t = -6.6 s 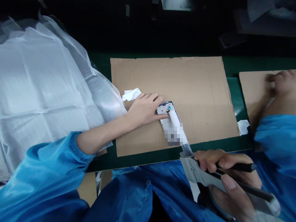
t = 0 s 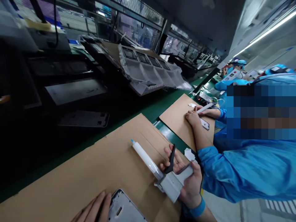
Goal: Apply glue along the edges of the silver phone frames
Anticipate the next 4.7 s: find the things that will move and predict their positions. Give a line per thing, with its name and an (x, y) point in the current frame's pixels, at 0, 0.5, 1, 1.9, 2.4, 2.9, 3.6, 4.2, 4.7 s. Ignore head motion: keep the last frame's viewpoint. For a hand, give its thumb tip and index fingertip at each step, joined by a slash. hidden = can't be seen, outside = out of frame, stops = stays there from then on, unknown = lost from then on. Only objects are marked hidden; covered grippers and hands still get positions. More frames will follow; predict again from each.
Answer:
gray glue gun with white tube: (167, 183) (168, 181) (170, 185) outside outside outside outside outside outside
silver phone frame: hidden hidden outside (135, 218) (135, 220) (135, 218) (135, 216) stops
right hand: (192, 162)/(172, 147) (188, 160)/(171, 151) (189, 160)/(169, 151) outside outside outside outside outside outside

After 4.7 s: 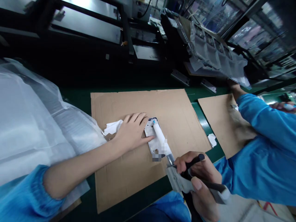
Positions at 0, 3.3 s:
gray glue gun with white tube: (176, 175) (187, 173)
right hand: (193, 178)/(185, 164) (207, 173)/(195, 164)

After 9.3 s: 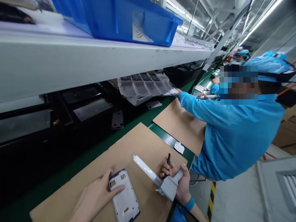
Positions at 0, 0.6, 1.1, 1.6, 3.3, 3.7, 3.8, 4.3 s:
gray glue gun with white tube: (166, 186) (164, 188) (190, 207) (208, 218) outside outside outside outside
silver phone frame: (124, 196) (130, 195) (135, 190) (135, 193) stops
left hand: (120, 182)/(114, 177) (125, 183)/(115, 174) (131, 183)/(119, 177) (131, 198)/(133, 174) (130, 187)/(119, 175) stops
right hand: (181, 165)/(170, 167) (172, 166)/(161, 168) unknown

